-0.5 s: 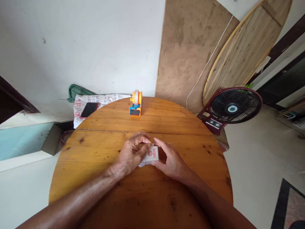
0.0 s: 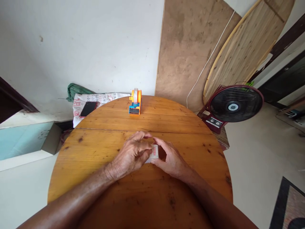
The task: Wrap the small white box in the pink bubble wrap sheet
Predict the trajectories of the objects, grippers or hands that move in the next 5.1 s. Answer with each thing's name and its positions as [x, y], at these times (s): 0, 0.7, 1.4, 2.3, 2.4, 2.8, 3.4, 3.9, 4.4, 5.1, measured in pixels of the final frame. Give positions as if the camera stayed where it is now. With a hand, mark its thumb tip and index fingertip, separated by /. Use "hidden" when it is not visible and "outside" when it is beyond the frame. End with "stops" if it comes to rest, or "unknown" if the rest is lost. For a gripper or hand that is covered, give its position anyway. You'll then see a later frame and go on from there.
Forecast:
small white box in pink bubble wrap: [152, 153] [151, 153] [150, 153] [152, 149] [151, 149] [151, 152] [151, 152] [151, 153] [150, 159] [150, 160]
left hand: [149, 149]/[154, 151] [149, 149]/[156, 146] [143, 140]/[151, 140] [151, 142]/[149, 137] [151, 143]/[149, 138] [153, 146]/[153, 142] [151, 143]/[151, 136] [151, 144]/[151, 139] [152, 152]/[153, 145] [152, 153]/[152, 148]
right hand: [154, 158]/[153, 139] [154, 158]/[153, 139] [155, 159]/[153, 139] [157, 155]/[156, 137] [156, 155]/[155, 138] [156, 158]/[153, 140] [156, 160]/[154, 140] [158, 155]/[156, 142] [156, 164]/[152, 148] [157, 166]/[152, 151]

